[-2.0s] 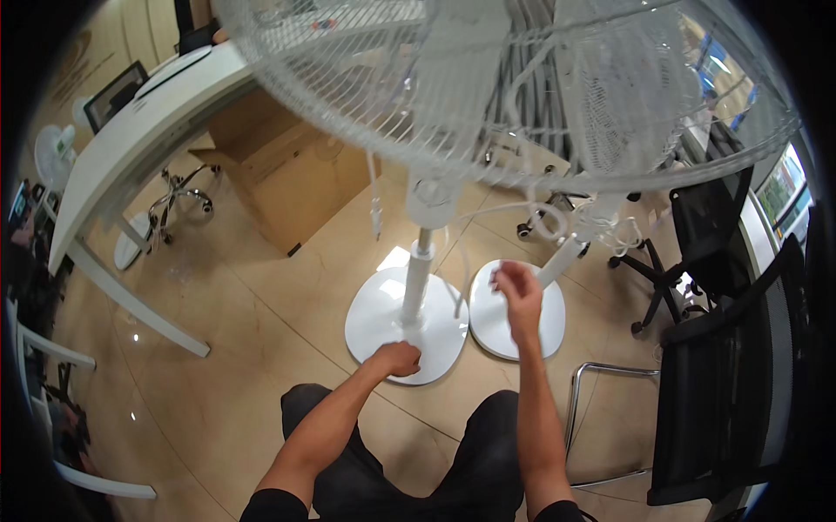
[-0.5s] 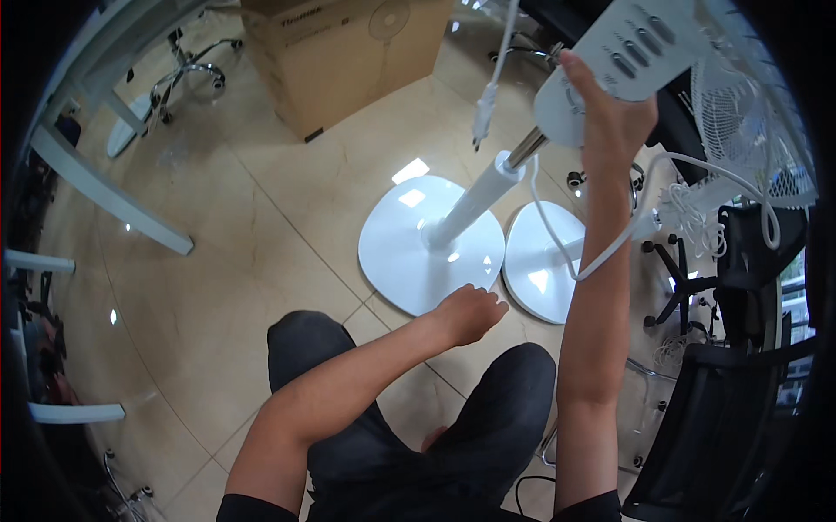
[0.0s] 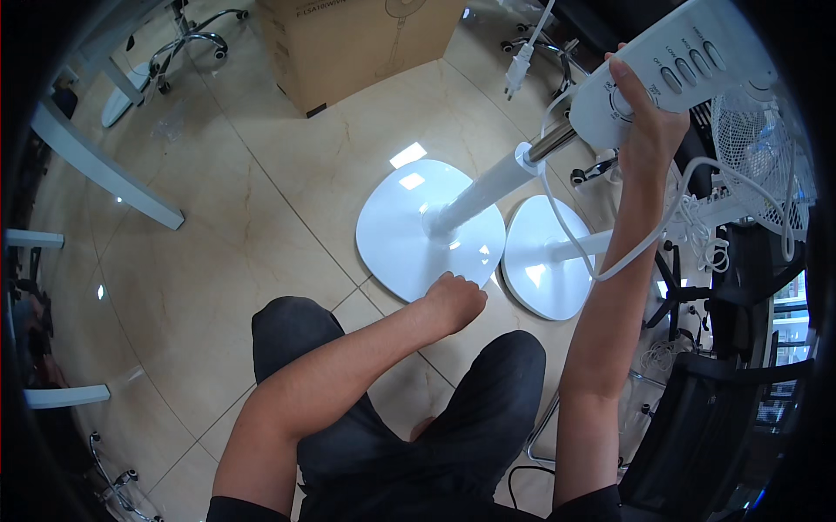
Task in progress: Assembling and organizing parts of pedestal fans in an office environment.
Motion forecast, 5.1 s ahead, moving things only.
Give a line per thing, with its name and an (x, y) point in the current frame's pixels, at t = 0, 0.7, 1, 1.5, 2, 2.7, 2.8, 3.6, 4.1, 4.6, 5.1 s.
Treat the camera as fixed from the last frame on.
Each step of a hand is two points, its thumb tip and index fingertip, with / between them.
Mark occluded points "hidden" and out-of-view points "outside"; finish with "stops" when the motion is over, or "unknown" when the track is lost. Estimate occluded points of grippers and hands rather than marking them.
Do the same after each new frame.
white pedestal fan with rounded square base: (614, 104) (640, 93) (656, 100) (664, 95) (660, 98) (615, 112) (601, 110) hidden hidden hidden hidden
left hand: (463, 307)/(467, 302) (471, 343)/(474, 331) (487, 337)/(497, 321) (494, 342)/(505, 322) (493, 337)/(504, 320) (467, 261)/(473, 257) (465, 252)/(471, 248) (449, 258)/(450, 245) (425, 289)/(426, 282) (175, 414)/(180, 412) (175, 507)/(182, 506)
right hand: (615, 65)/(635, 52) (646, 60)/(645, 40) (663, 61)/(660, 50) (676, 67)/(664, 45) (666, 59)/(662, 51) (637, 76)/(651, 64) (626, 78)/(638, 63) (747, 274)/(749, 240) unknown

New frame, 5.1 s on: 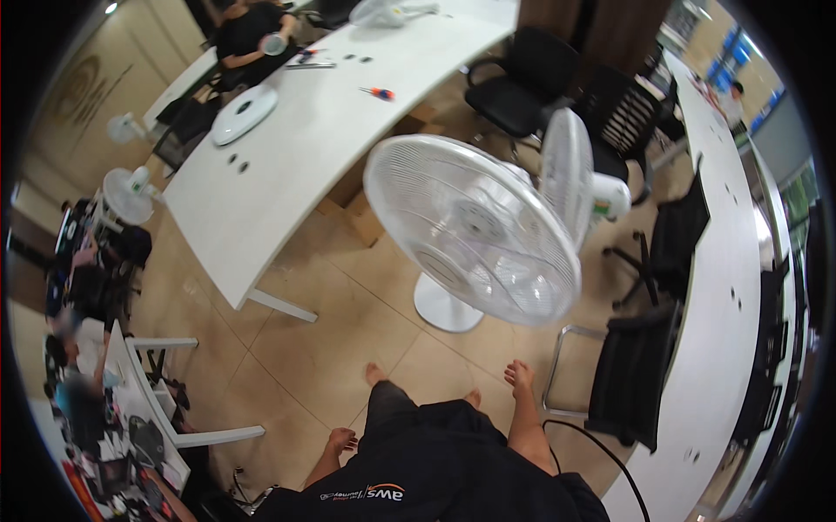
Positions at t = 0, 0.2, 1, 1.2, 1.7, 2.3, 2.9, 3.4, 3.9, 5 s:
left hand: (353, 432)/(354, 434) (338, 394)/(340, 396) (311, 316)/(314, 317) (319, 289)/(320, 288) (348, 173)/(349, 171) (345, 151)/(343, 149) (338, 167)/(335, 164) (345, 163)/(342, 163) (357, 152)/(351, 155) (344, 153)/(343, 155)
right hand: (515, 360)/(513, 360) (507, 351)/(508, 350) (408, 280)/(413, 276) (403, 260)/(410, 255) (419, 183)/(432, 183) (489, 196)/(501, 200) (541, 212)/(547, 222) (510, 83)/(510, 83) (448, 65)/(448, 64) (407, 79)/(409, 80)

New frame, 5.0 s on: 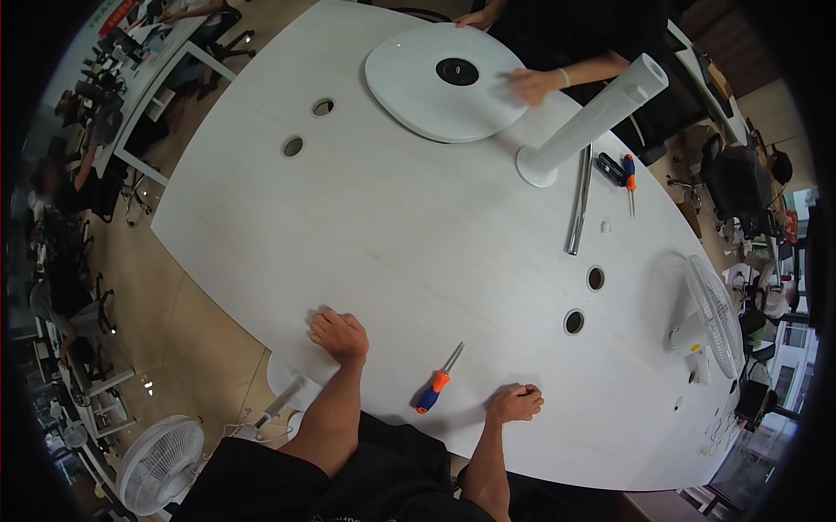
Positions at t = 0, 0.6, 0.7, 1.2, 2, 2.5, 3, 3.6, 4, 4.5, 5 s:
white fan pole with flanged end: (594, 120) (594, 120) (594, 120) (594, 120) (594, 120) (594, 120) (594, 120) (594, 120) (594, 120) (605, 133) (614, 285)
left hand: (341, 316)/(333, 316) (341, 315)/(335, 316) (340, 316)/(333, 315) (337, 313)/(331, 310) (347, 264)/(342, 253) (326, 280)/(310, 274) (331, 286)/(315, 281) (329, 293)/(314, 284) (324, 286)/(310, 276) stops

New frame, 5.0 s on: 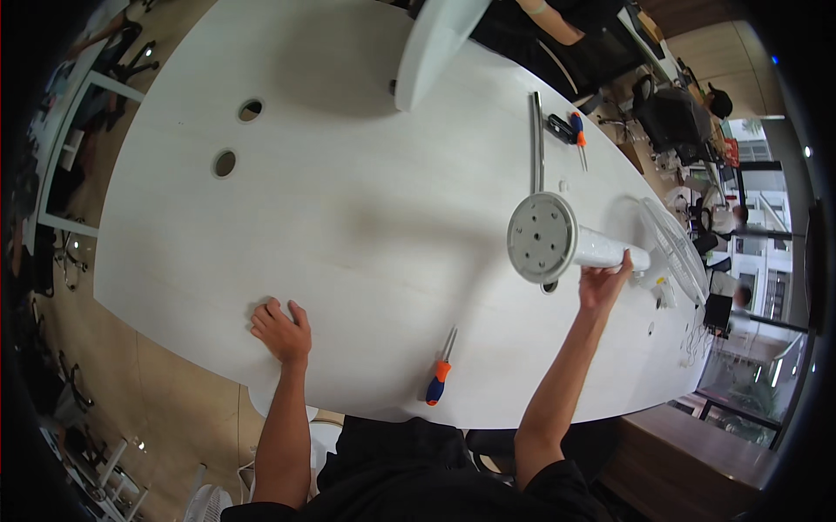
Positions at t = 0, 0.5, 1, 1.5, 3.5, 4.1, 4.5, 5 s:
white fan pole with flanged end: (590, 248) (566, 293) (557, 278) (564, 160) (536, 89) stops
left hand: (290, 305)/(275, 302) (283, 303)/(273, 307) (285, 298)/(274, 304) (300, 284)/(294, 285) (352, 411)/(351, 408) (332, 403)/(334, 401) (310, 376)/(315, 373) (329, 379)/(328, 377)
right hand: (628, 254)/(610, 244) (591, 300)/(574, 286) (584, 306)/(562, 291) (587, 223)/(561, 200) (492, 349)/(491, 342) (578, 248)/(578, 234) (570, 236)/(568, 221) (498, 342)/(502, 333)

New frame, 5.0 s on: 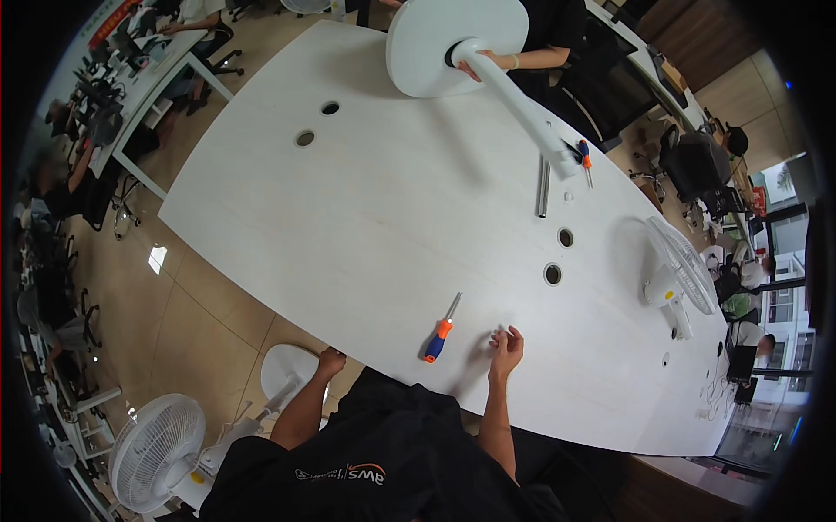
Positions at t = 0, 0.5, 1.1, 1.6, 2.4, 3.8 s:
white fan pole with flanged end: (519, 107) (519, 107) (519, 107) (519, 107) (519, 107) (501, 95)
right hand: (506, 333)/(512, 327) (501, 300)/(502, 291) (484, 319)/(484, 311) (489, 318)/(487, 311) (496, 303)/(495, 298) (507, 140)/(530, 130)

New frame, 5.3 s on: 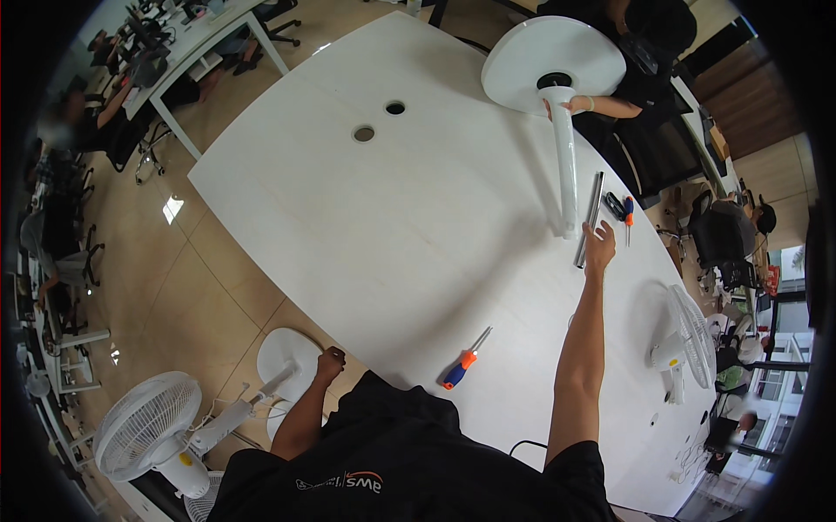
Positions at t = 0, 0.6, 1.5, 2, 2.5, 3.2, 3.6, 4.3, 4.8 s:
left hand: (341, 354)/(342, 355) (288, 297)/(291, 302) (296, 283)/(291, 302) (295, 282)/(291, 300) (295, 283)/(289, 301) (295, 281)/(288, 299) (296, 279)/(291, 296) (352, 389)/(346, 397) (343, 388)/(345, 387)
right hand: (583, 224)/(601, 221) (569, 247)/(591, 248) (520, 335)/(527, 332) (517, 332)/(524, 331) (516, 333)/(523, 331) (515, 332)/(521, 329) (513, 335)/(520, 330) (511, 333)/(515, 326) (514, 341)/(515, 334)

